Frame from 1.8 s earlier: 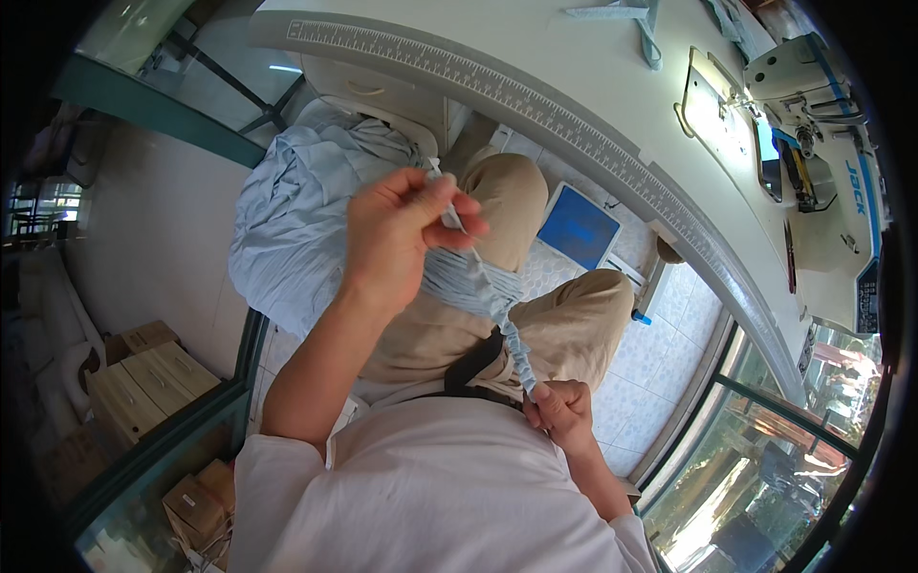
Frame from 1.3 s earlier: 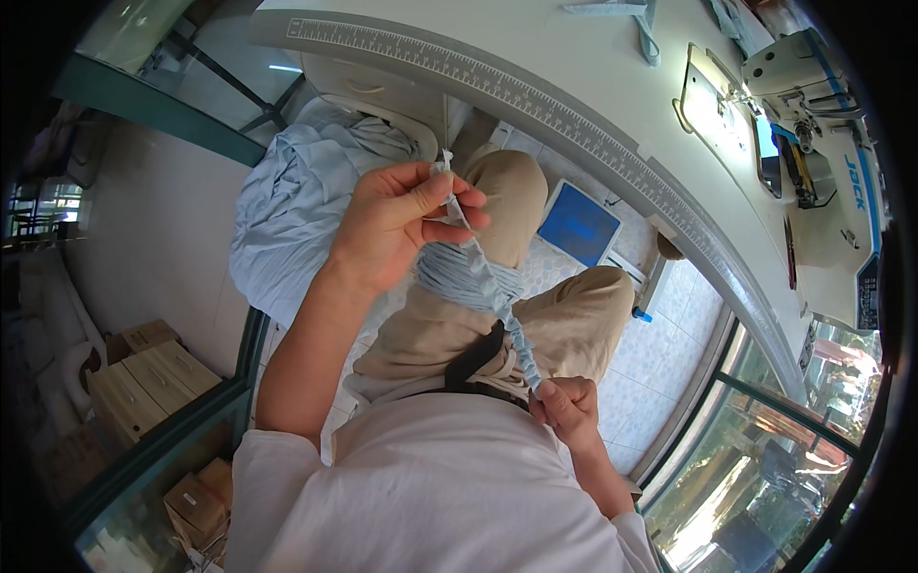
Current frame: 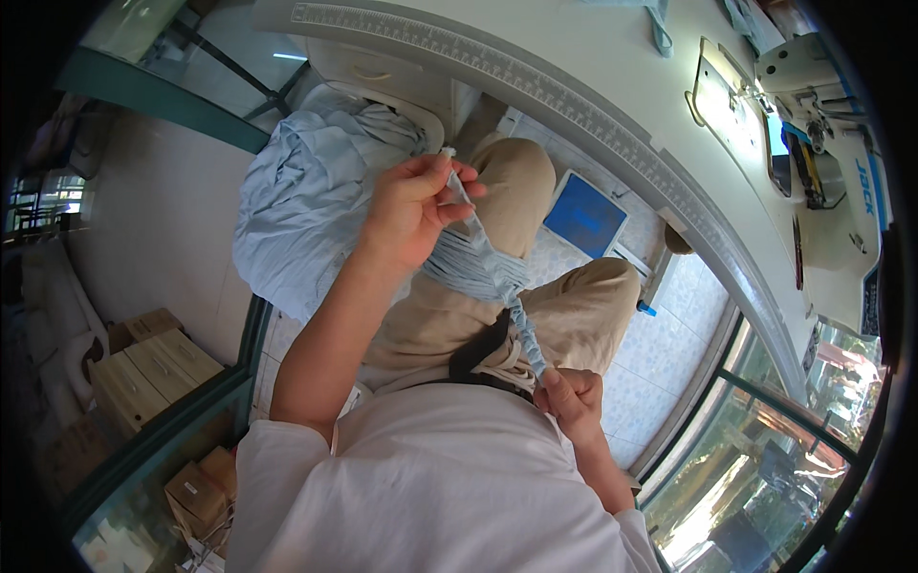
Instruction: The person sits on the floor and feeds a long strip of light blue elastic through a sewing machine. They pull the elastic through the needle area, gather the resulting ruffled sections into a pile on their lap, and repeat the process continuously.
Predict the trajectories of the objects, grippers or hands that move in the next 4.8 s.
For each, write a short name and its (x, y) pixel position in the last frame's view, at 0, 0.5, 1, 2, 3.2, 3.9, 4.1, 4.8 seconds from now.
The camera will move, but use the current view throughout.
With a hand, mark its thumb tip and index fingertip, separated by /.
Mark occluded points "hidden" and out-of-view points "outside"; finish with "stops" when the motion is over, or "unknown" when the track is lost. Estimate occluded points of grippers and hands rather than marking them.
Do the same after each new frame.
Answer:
light blue fabric strip: (496, 274) (485, 275) (482, 275) (396, 286) (437, 267) (532, 212) (506, 235) (583, 381)
thin metal loop turner: hidden hidden hidden (544, 343) hidden (730, 268) (692, 257) (712, 170)
left hand: (442, 159)/(458, 166) (405, 137)/(419, 139) (413, 155)/(435, 169) (329, 274)/(332, 270) (349, 259)/(355, 255) (500, 213)/(519, 216) (459, 218)/(456, 220) (541, 355)/(551, 364)
right hand: (551, 370)/(554, 411) (548, 380)/(546, 414) (548, 375)/(548, 411) (598, 364)/(613, 391) (700, 296)/(706, 329) (817, 284)/(803, 327) (798, 269)/(791, 313) (708, 316)/(711, 358)

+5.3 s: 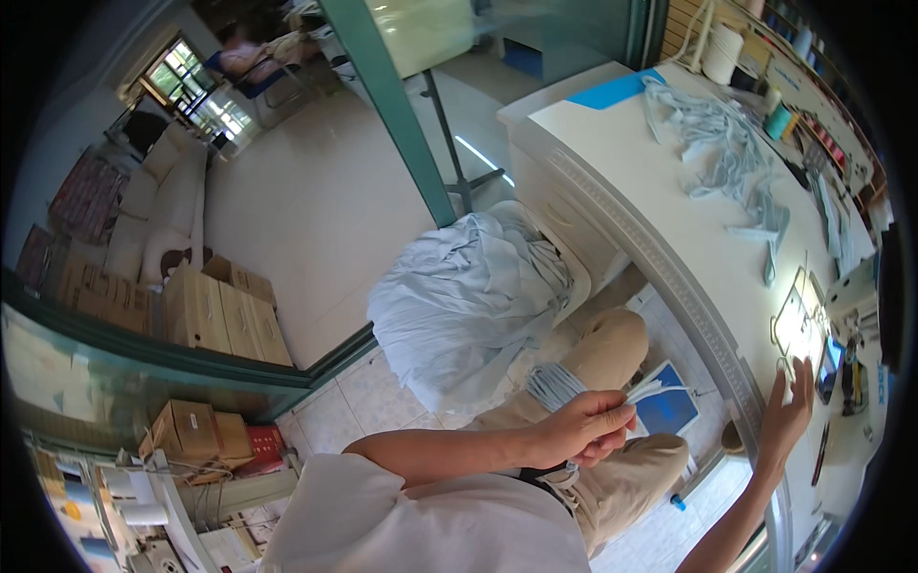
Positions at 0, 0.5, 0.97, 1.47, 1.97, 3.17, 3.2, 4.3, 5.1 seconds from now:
light blue fabric strip: (641, 393) (640, 422) (626, 435) (606, 450) (588, 461) (615, 443) (611, 445) (624, 429) (646, 425)
left hand: (628, 408)/(625, 433) (630, 433)/(622, 453) (596, 448)/(583, 468) (545, 466)/(531, 483) (591, 457)/(599, 463) (578, 462)/(554, 483) (576, 465)/(551, 487) (588, 437)/(570, 459) (593, 419)/(599, 419)
right hand: (791, 369)/(795, 367) (693, 410)/(665, 415) (689, 411)/(665, 423) (704, 421)/(691, 428) (646, 430)/(631, 423) (694, 405)/(688, 410) (694, 406)/(688, 411) (684, 409)/(661, 406) (686, 415)/(664, 419)

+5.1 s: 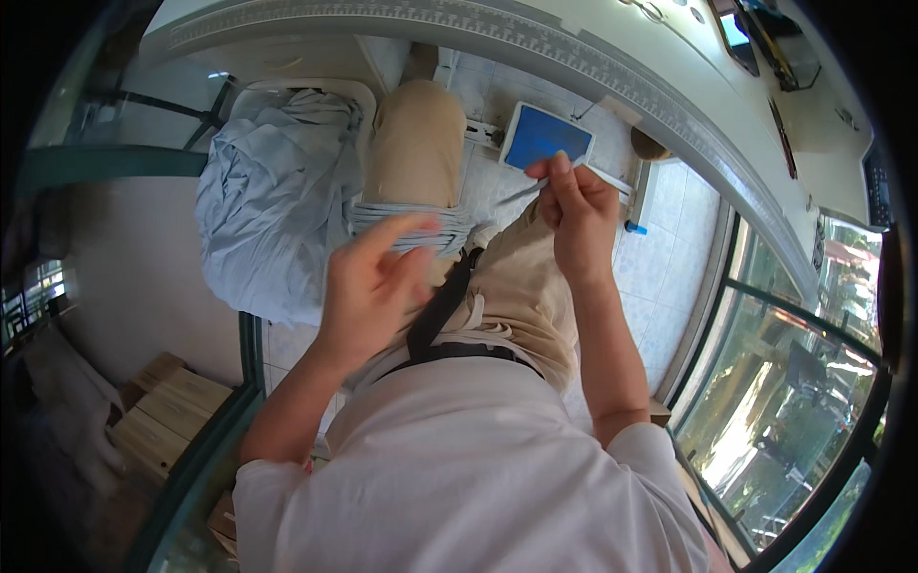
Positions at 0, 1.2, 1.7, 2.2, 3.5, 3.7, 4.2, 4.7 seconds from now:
thin metal loop turner: (648, 10) (648, 10) outside (677, 103) (568, 171) (566, 166) (564, 169) (569, 246)
left hand: (424, 245)/(435, 237) (296, 135)/(283, 112) outside outside outside/(562, 8) (544, 13)/(571, 25) (540, 29)/(565, 35) (547, 88)/(563, 98)
right hand: (562, 156)/(533, 175) (639, 126)/(632, 115) (660, 39)/(659, 35) (647, 121)/(653, 102) (562, 203)/(551, 184) (573, 187)/(545, 179) (568, 184)/(539, 182) (556, 156)/(516, 170)

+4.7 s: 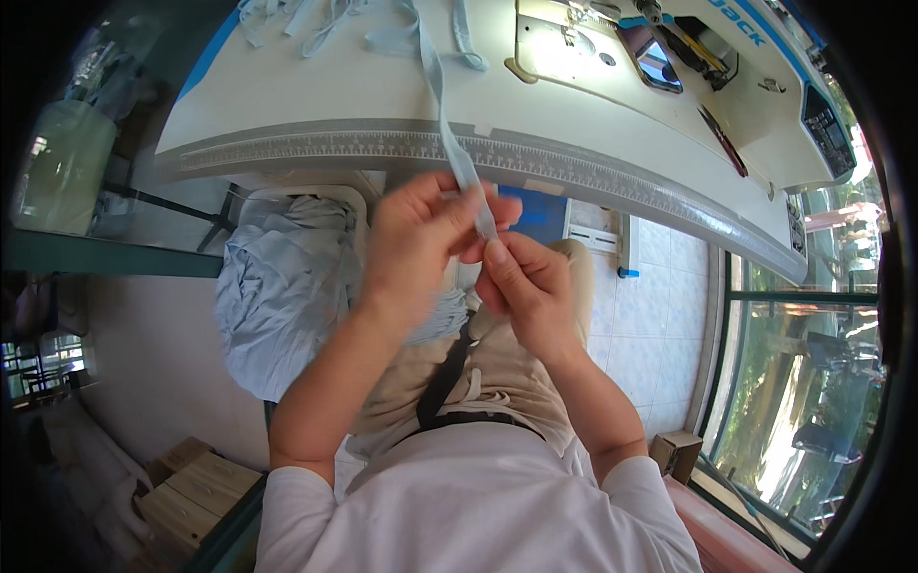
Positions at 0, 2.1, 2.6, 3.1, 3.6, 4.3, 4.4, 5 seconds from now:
light blue fabric strip: (442, 122) (423, 290) (448, 322) (440, 302) (421, 325) (356, 276) (354, 283) (365, 289)
left hand: (472, 191)/(491, 193) (443, 357)/(433, 375) (429, 356)/(436, 346) (458, 343)/(442, 347) (412, 256)/(419, 255) (281, 197)/(297, 200) (283, 201)/(301, 203) (287, 210)/(313, 194)
right hand: (493, 244)/(466, 262) outside (438, 356)/(439, 370) (454, 300)/(452, 301) (436, 330)/(437, 324) (463, 347)/(483, 359) (461, 358)/(487, 374) (455, 373)/(474, 406)

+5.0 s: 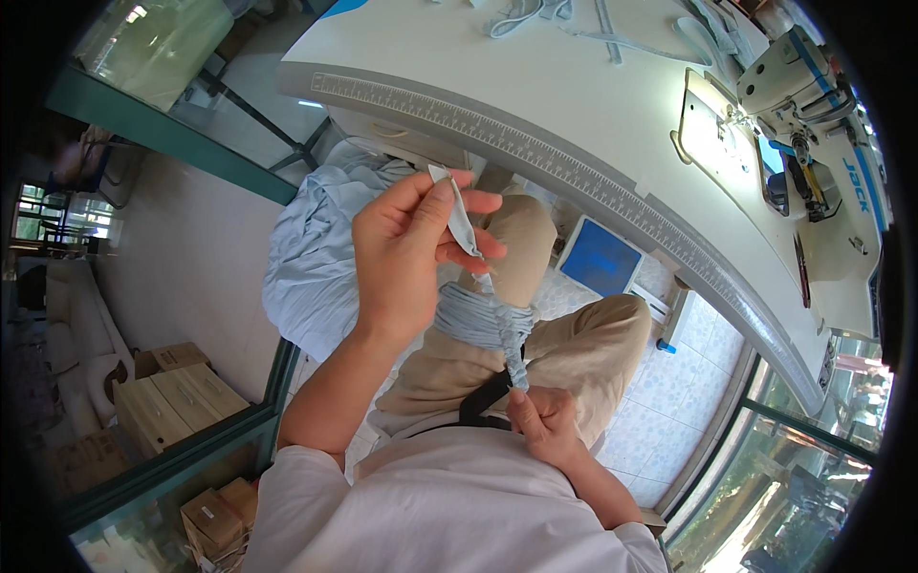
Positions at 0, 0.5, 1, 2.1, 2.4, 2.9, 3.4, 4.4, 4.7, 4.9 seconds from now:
light blue fabric strip: (491, 291) (500, 290) (497, 294) (494, 297) (494, 304) (502, 310) (502, 299) (509, 311) (515, 314) (493, 317)
left hand: (444, 183)/(470, 178) (469, 186)/(482, 168) (471, 198)/(480, 167) (458, 193)/(468, 178) (444, 198)/(459, 203) (449, 215)/(463, 216) (440, 199)/(455, 202) (456, 208)/(468, 215) (459, 211)/(474, 224) (424, 192)/(442, 202)
right hand: (517, 391)/(519, 426) (519, 391)/(519, 424) (519, 391)/(518, 425) (538, 394)/(540, 432) (546, 404)/(551, 439) (569, 405)/(579, 444) (552, 395)/(564, 428) (556, 411)/(565, 435) (557, 402)/(567, 429) (552, 415)/(566, 439)

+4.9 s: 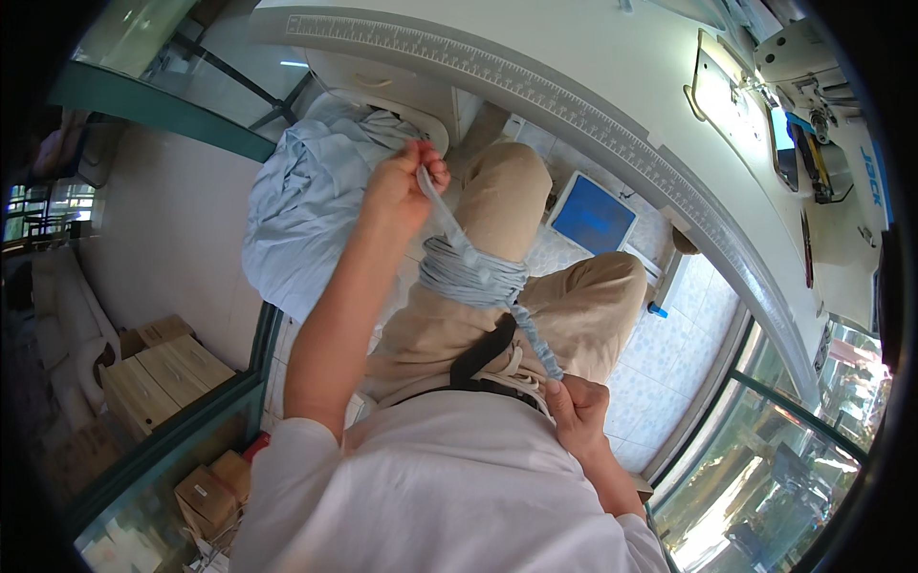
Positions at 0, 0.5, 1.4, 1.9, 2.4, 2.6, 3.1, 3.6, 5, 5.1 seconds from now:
thin metal loop turner: hidden hidden hidden hidden (555, 372) (550, 362) (568, 404) (621, 375) hidden hidden
light blue fabric strip: (485, 272) (494, 265) (492, 270) (509, 262) (470, 239) (473, 253) (442, 213) (524, 247) (602, 304) (596, 308)
left hand: (411, 139)/(430, 150) (423, 146)/(445, 158) (431, 144)/(444, 154) (432, 144)/(449, 153) (407, 137)/(416, 137) (416, 152)/(429, 154) (392, 123)/(403, 125) (499, 226)/(504, 227) (583, 309)/(589, 333) (573, 320)/(575, 345)
right hand: (548, 380)/(561, 405) (544, 361)/(558, 388) (535, 367)/(557, 390) (551, 377)/(569, 403) (568, 413)/(588, 438) (564, 399)/(584, 424) (604, 457)/(622, 481) (662, 426)/(664, 460) (662, 279)/(611, 281) (667, 278)/(620, 277)

